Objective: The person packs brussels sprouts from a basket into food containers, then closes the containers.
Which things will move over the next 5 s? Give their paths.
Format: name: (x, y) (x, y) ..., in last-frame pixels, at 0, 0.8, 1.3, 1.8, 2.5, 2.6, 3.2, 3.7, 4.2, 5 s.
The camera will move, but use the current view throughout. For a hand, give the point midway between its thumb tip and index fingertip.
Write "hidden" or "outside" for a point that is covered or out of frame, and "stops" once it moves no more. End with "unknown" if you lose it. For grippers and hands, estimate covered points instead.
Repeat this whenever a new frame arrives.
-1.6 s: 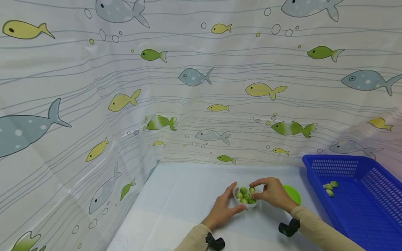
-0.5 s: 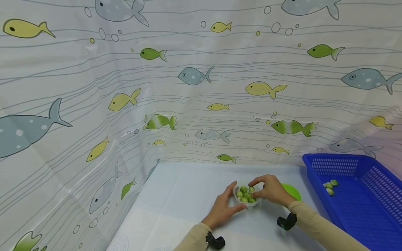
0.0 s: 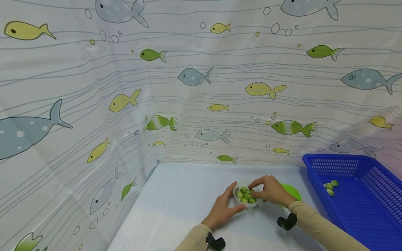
right hand: (246, 192) (246, 190) (245, 192) (254, 186) (297, 169) (302, 167) (327, 171) (333, 183) (330, 192) (328, 194)

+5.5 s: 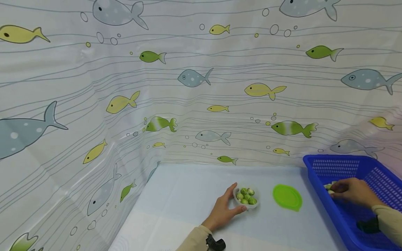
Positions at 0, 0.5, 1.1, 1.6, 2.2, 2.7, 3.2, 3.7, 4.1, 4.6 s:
pale green brussels sprout: (331, 192) (333, 191) (331, 185) (329, 177) (312, 175) (297, 178) (286, 183) (274, 185) (261, 190) (249, 196)
right hand: (329, 195) (331, 192) (330, 185) (328, 178) (312, 175) (297, 178) (285, 183) (272, 185) (258, 190) (245, 196)

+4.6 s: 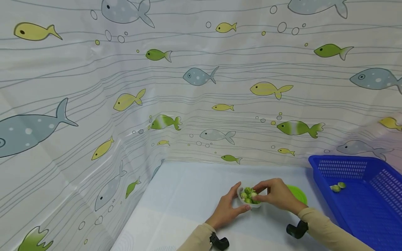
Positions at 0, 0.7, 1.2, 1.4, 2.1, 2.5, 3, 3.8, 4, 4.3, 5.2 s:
pale green brussels sprout: (254, 195) (245, 197) stops
right hand: (250, 195) (242, 198) (241, 199) (240, 198) (240, 198) (242, 196) (273, 173) (333, 179) (335, 183) (335, 188) (333, 190)

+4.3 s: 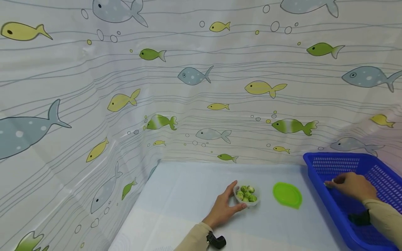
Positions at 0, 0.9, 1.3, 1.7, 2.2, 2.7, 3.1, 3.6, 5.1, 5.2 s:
pale green brussels sprout: (329, 185) (328, 183) (328, 183) (326, 181) (323, 178) (326, 173) (328, 169) (310, 166) (261, 181) (259, 182)

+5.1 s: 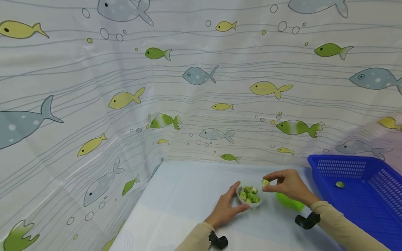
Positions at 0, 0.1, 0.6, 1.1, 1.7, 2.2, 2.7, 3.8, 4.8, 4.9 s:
pale green brussels sprout: (265, 183) (263, 184) (258, 189) (256, 192) (252, 195) (250, 195) stops
right hand: (261, 186) (259, 187) (253, 193) (250, 194) (246, 197) stops

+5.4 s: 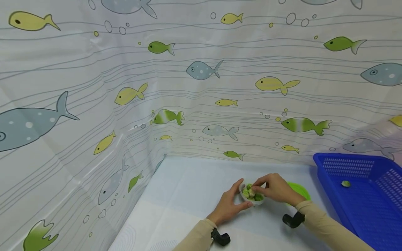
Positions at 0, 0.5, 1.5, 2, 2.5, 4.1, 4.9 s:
green and white brussels sprout: (345, 183) (345, 183) (345, 183) (345, 183) (345, 183) (347, 182) (333, 166)
right hand: (249, 190) (275, 179) (341, 175) (346, 186) (347, 186) (345, 184) (329, 166)

